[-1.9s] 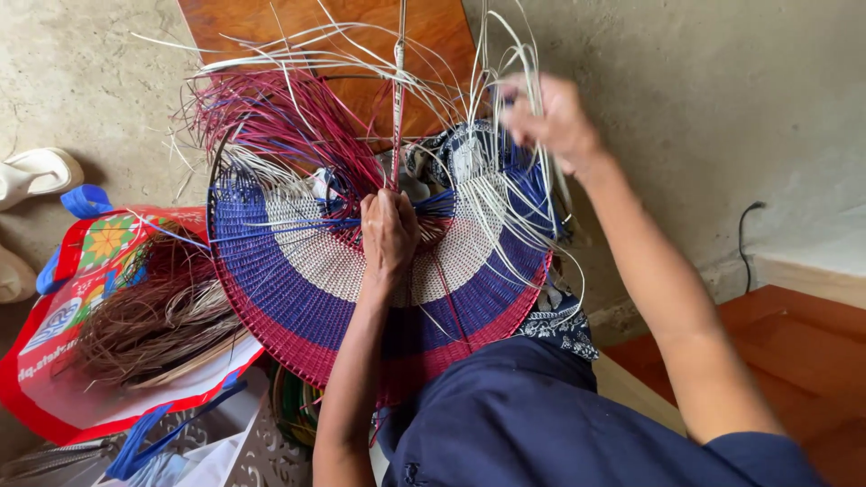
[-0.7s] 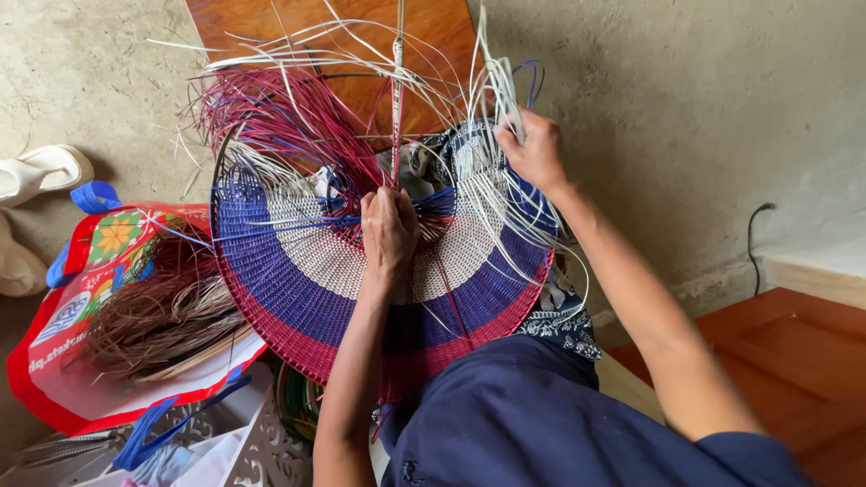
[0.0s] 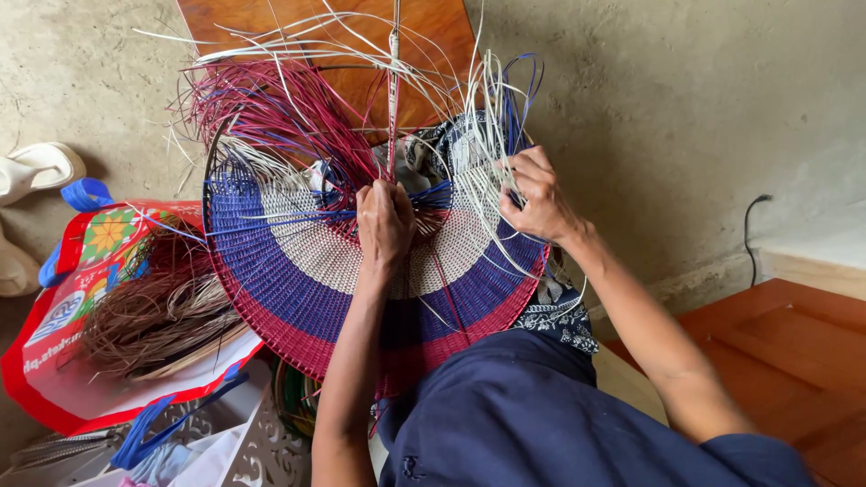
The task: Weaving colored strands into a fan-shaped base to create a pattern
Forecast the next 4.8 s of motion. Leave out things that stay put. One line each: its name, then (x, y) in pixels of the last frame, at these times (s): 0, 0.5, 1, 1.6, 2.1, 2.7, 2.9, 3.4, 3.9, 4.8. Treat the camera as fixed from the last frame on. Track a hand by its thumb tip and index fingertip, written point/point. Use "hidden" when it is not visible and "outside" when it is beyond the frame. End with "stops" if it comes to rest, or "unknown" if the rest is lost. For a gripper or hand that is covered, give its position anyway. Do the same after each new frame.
bunch of white weaving strands: (501, 149) (515, 146) (500, 135) (515, 130) (514, 124) (513, 123) (513, 120) (514, 123) (513, 114) (506, 147)
right hand: (501, 191)/(508, 192) (500, 198)/(500, 187) (504, 176)/(509, 173) (506, 168)/(514, 169) (503, 142)/(490, 144) (499, 146)/(497, 139) (501, 135)/(498, 125) (506, 145)/(491, 135) (496, 142)/(495, 132) (494, 174)/(504, 177)

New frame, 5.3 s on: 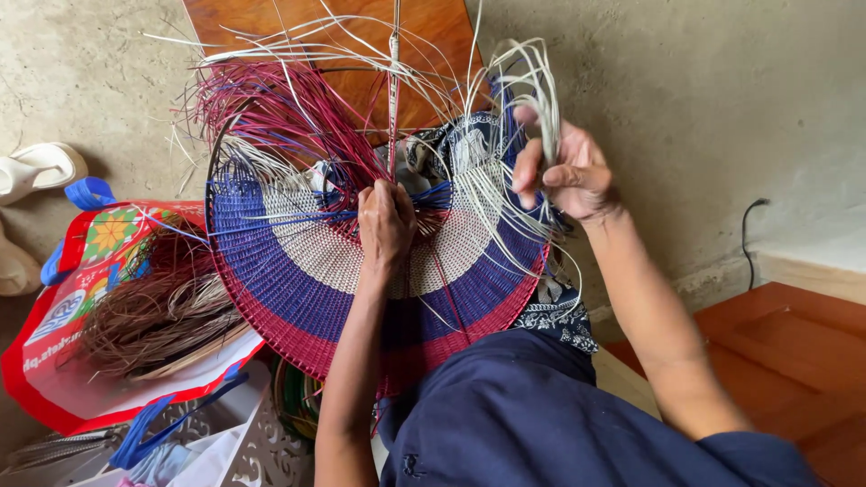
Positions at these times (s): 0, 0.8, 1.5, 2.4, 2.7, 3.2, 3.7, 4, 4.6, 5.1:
bunch of white weaving strands: (548, 135) (520, 133) (526, 111) (516, 119) (510, 107) (525, 134) (518, 146) (508, 154) (512, 149) (503, 110)
right hand: (530, 179)/(512, 126) (504, 155)/(500, 162) (500, 127)/(497, 105) (499, 142)/(499, 128) (491, 122)/(494, 117) (501, 157)/(506, 162) (509, 181)/(502, 162) (507, 188)/(495, 174) (508, 181)/(512, 185) (492, 119)/(495, 151)

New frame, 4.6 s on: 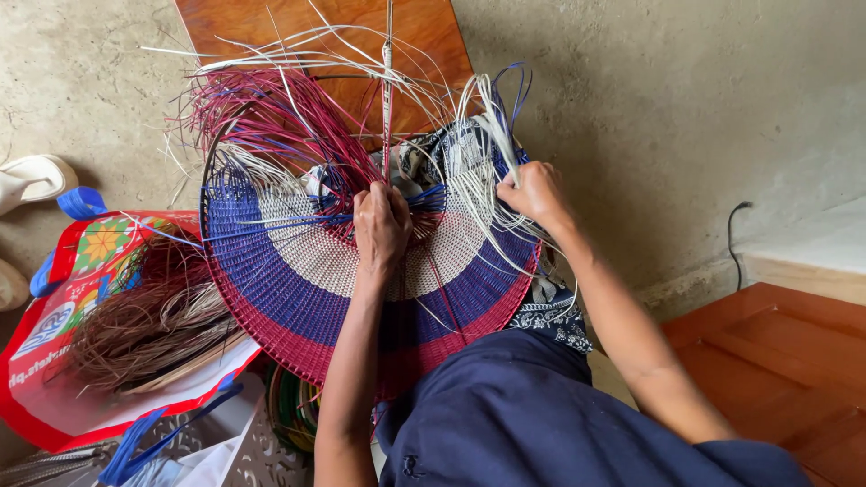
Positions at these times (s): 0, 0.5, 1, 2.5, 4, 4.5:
bunch of white weaving strands: (505, 152) (495, 112) (510, 126) (531, 141) (508, 129) (508, 121)
right hand: (501, 182)/(505, 186) (485, 121)/(489, 152) (497, 143)/(495, 137) (509, 174)/(506, 152) (496, 142)/(488, 152) (495, 149)/(496, 137)

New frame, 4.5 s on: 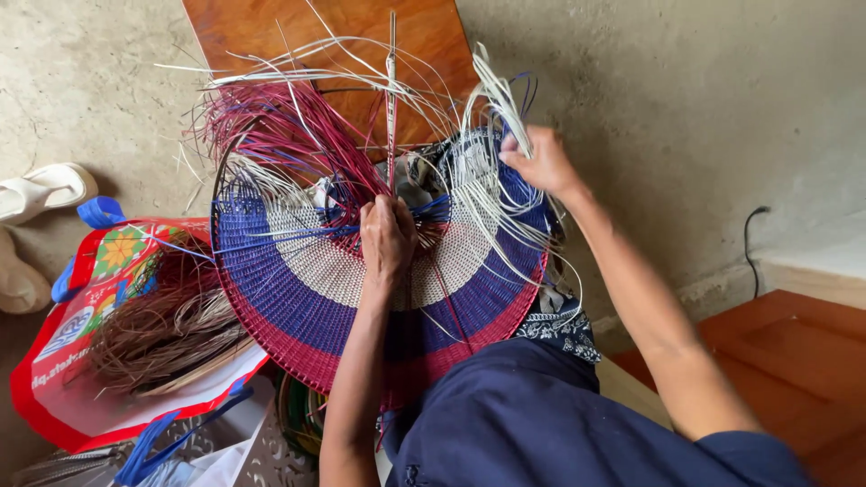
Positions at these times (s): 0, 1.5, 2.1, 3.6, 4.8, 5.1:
bunch of white weaving strands: (514, 129) (509, 133) (537, 147) (504, 150) (514, 128) (505, 132)
right hand: (500, 157)/(502, 145) (493, 150)/(499, 149) (512, 166)/(518, 165) (509, 183)/(518, 186) (502, 155)/(506, 145) (502, 154)/(508, 158)

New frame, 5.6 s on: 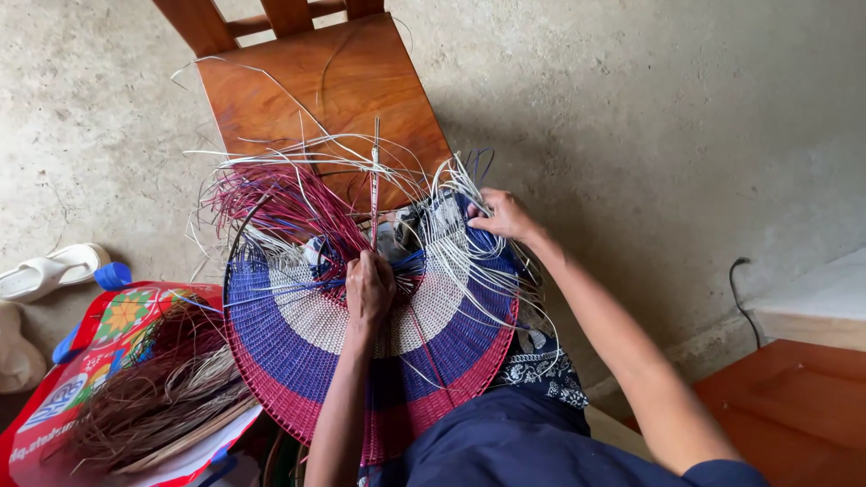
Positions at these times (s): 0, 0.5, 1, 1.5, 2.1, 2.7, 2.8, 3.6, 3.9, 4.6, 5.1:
right hand: (470, 224)/(472, 216) (463, 218)/(473, 223) (479, 229)/(484, 236) (473, 224)/(472, 221) (478, 227)/(485, 233) (472, 215)/(471, 220) (468, 210)/(467, 219) (477, 218)/(479, 213) (474, 212)/(476, 210) (469, 210)/(470, 208) (473, 230)/(480, 225)

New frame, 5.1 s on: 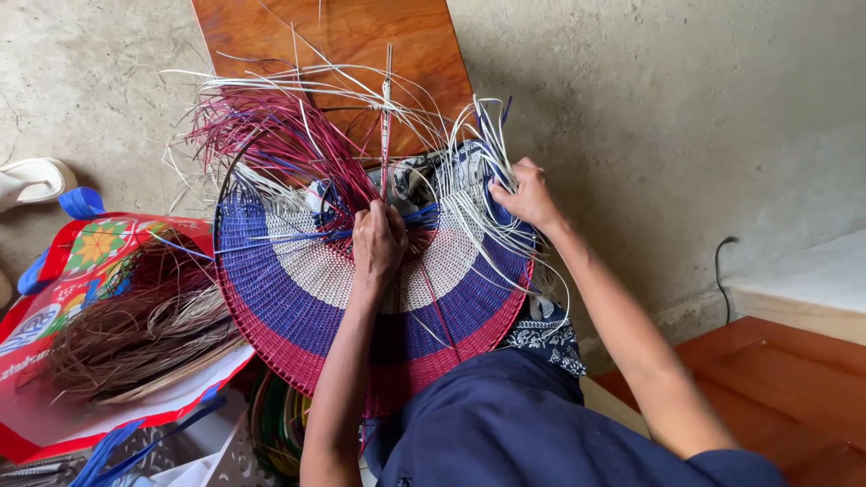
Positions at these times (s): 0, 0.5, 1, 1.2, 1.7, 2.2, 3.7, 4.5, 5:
bunch of white weaving strands: (501, 168) (507, 145) (507, 139) (504, 142) (498, 165) (523, 167) (586, 156) (556, 194) (611, 221)
left hand: (392, 210)/(389, 217) (389, 209)/(384, 213) (402, 195)/(400, 182) (497, 153)/(493, 159) (485, 82)/(485, 90) (484, 55)/(498, 75) (552, 11)/outside outside outside
right hand: (489, 188)/(497, 184) (489, 173)/(487, 148) (489, 163)/(491, 147) (490, 172)/(495, 154) (493, 194)/(494, 188) (513, 216)/(521, 198) (544, 222)/(554, 212) (563, 288)/(560, 273) (567, 283)/(566, 278)

